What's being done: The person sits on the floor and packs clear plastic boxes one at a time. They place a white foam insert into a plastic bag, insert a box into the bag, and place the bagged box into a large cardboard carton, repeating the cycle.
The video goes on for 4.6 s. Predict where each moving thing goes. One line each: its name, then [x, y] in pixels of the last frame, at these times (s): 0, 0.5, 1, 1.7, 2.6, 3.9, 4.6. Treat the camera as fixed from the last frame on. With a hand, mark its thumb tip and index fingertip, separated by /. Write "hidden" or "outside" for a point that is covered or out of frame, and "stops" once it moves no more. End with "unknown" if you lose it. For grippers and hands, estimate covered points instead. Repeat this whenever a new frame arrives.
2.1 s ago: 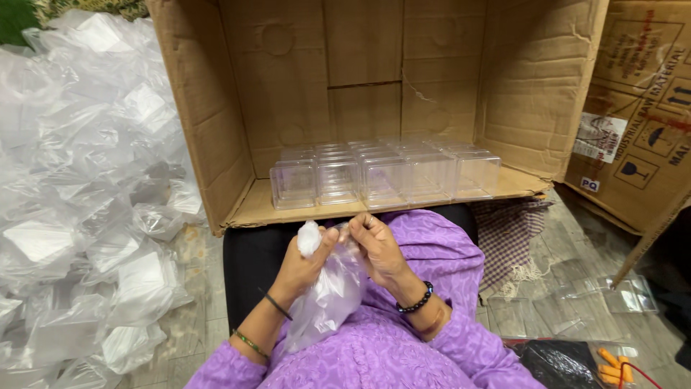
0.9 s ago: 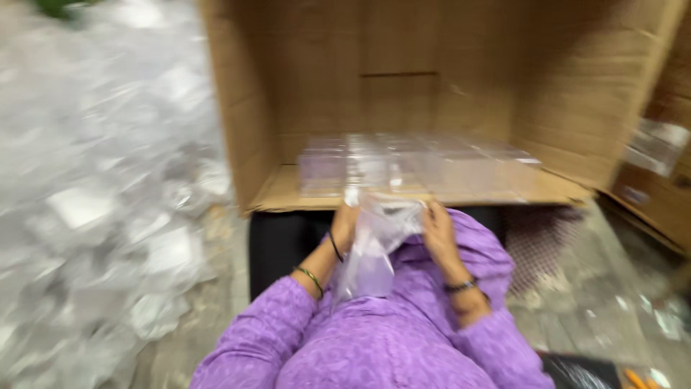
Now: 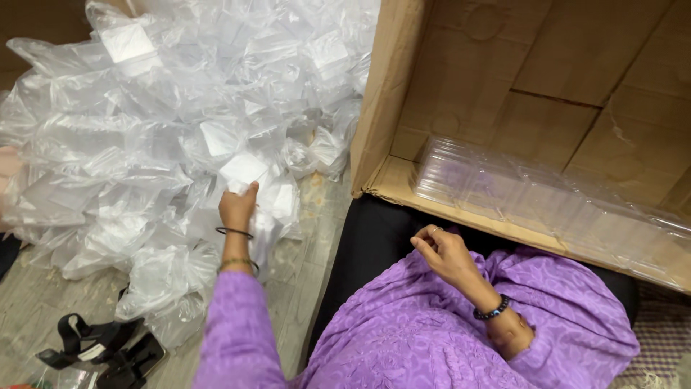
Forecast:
bunch of clear plastic bags: [254, 221] [401, 240] [446, 274] [461, 289] [501, 273] [280, 277] [420, 282]
clear plastic box: [606, 237] [606, 237] [606, 237] [606, 237] [580, 236] [295, 239] [321, 231]
left hand: [253, 171]/[247, 185] [386, 184]/[396, 163] [477, 235]/[469, 228] [498, 247]/[485, 254] [536, 214]/[539, 209] [293, 228]/[283, 238] [436, 200]/[443, 168]
right hand: [413, 240]/[417, 240] [422, 238]/[422, 226] [506, 242]/[502, 240] [529, 253]/[522, 259] [602, 248]/[595, 254] [524, 233]/[592, 212] [451, 233]/[449, 208]

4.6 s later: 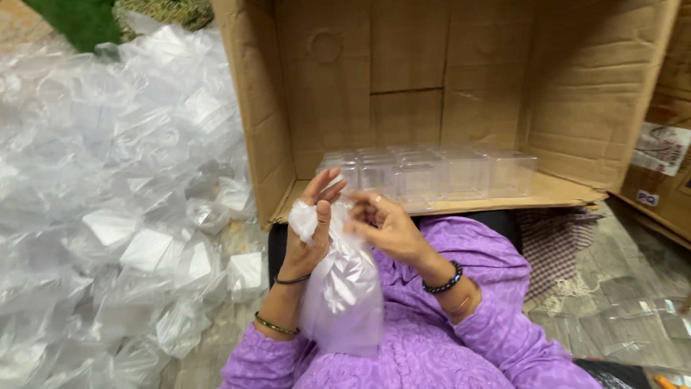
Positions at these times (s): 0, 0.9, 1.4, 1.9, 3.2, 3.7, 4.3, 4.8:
bunch of clear plastic bags: [343, 279] [351, 282] [338, 289] [340, 287] [358, 287] [351, 287] [355, 284] [354, 279]
left hand: [324, 202]/[324, 173] [364, 220]/[358, 219] [377, 230]/[364, 230] [379, 227]/[374, 226] [382, 230]/[377, 233] [383, 233]/[377, 225] [383, 230]/[375, 240] [352, 237]/[362, 228]
right hand: [357, 225]/[351, 205] [388, 214]/[385, 224] [402, 213]/[396, 220] [396, 223]/[391, 227] [403, 225]/[398, 227] [401, 232]/[392, 227] [404, 225]/[401, 224] [427, 236]/[423, 228]

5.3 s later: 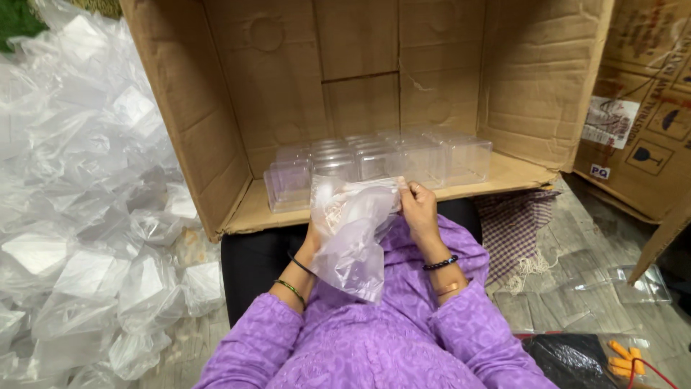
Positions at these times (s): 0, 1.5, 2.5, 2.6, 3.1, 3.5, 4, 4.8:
bunch of clear plastic bags: [349, 243] [258, 358] [239, 276] [254, 280] [291, 287] [284, 298] [269, 323] [260, 300]
clear plastic box: [375, 192] [283, 271] hidden hidden hidden hidden hidden hidden
clear plastic box: [288, 188] [288, 188] [288, 188] [288, 188] [288, 188] [288, 188] [288, 188] [268, 248]
left hand: [349, 197]/[358, 200] [260, 297]/[272, 294] [175, 234]/[178, 217] [194, 228]/[199, 211] [276, 229]/[266, 197] [288, 242]/[276, 245] [261, 277]/[278, 277] [225, 233]/[242, 235]
right hand: [399, 184]/[399, 199] [271, 247]/[276, 250] [258, 262]/[259, 252] [272, 268]/[272, 260] [308, 236]/[303, 221] [321, 221]/[316, 221] [322, 239]/[322, 241] [299, 226]/[302, 237]

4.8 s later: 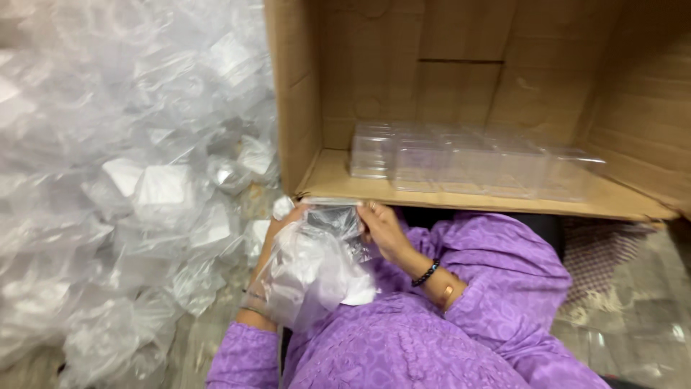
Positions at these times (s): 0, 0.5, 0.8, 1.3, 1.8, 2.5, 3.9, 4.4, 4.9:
bunch of clear plastic bags: [313, 270] [271, 314] [177, 239] [277, 255] [338, 259] [343, 267] [298, 309] [229, 221] [281, 233]
clear plastic box: [329, 221] [326, 272] [163, 177] [169, 208] stops
clear plastic box: [416, 169] [416, 169] [416, 169] [416, 169] [416, 169] [416, 169] [324, 257] [222, 164] hidden
left hand: [296, 198]/[309, 204] [279, 253]/[290, 263] [146, 180]/[153, 199] [250, 213]/[245, 174] [354, 220]/[348, 209] [364, 246]/[364, 241] [296, 259]/[313, 259] [221, 169]/[234, 168] [265, 183]/[275, 166]
right hand: [361, 206]/[362, 218] [305, 235]/[313, 237] [326, 230]/[328, 223] [300, 225]/[292, 194] [385, 205]/[383, 208] [401, 206]/[398, 219] [337, 219]/[336, 226] [344, 234]/[347, 227] [334, 201]/[331, 181]

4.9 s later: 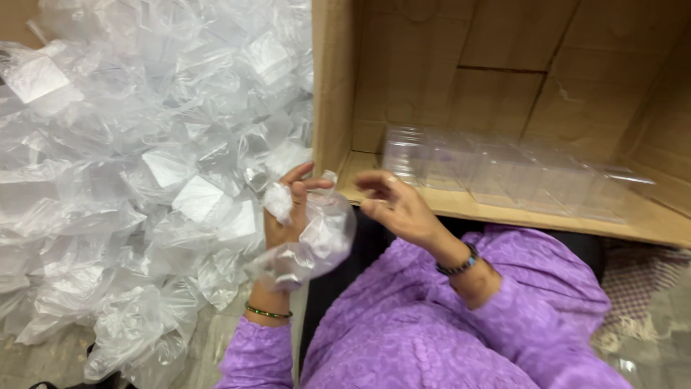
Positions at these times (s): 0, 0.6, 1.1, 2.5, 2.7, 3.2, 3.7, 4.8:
bunch of clear plastic bags: [311, 236] [391, 263] [397, 265] [429, 224] [402, 236] hidden hidden [486, 265]
clear plastic box: [507, 182] [507, 182] [507, 182] [465, 190] [444, 207] hidden hidden hidden
left hand: [300, 185]/[308, 168] [419, 229]/[416, 210] [415, 226]/[407, 231] [449, 168]/[459, 171] [412, 190]/[426, 194] [371, 191]/[380, 196] [328, 176]/[338, 182] [511, 213]/[512, 211]
right hand: [366, 206]/[363, 186] [442, 229]/[439, 208] [438, 227]/[434, 229] [494, 183]/[492, 183] [476, 200]/[477, 199] [393, 227]/[395, 222] [447, 226]/[449, 223] [528, 238]/[522, 240]

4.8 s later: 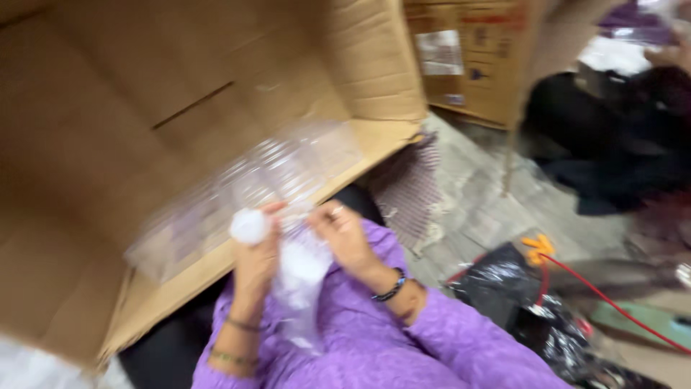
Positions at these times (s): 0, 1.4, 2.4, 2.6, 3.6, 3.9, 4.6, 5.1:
bunch of clear plastic bags: [297, 270] [268, 290] [295, 233] [288, 247] outside outside [237, 300] [249, 289]
clear plastic box: [288, 175] [288, 175] [300, 183] [294, 205] hidden hidden hidden hidden
left hand: [275, 219]/[279, 213] [281, 263]/[287, 266] [271, 182]/[278, 185] [275, 194]/[283, 195] outside outside [150, 279]/[177, 253] [229, 264]/[225, 257]
right hand: [312, 220]/[312, 224] [321, 217]/[319, 224] [327, 164]/[330, 174] [320, 180]/[322, 187] [327, 157]/[352, 106] [262, 215]/[277, 159] [243, 301]/[232, 287] [255, 253]/[254, 249]

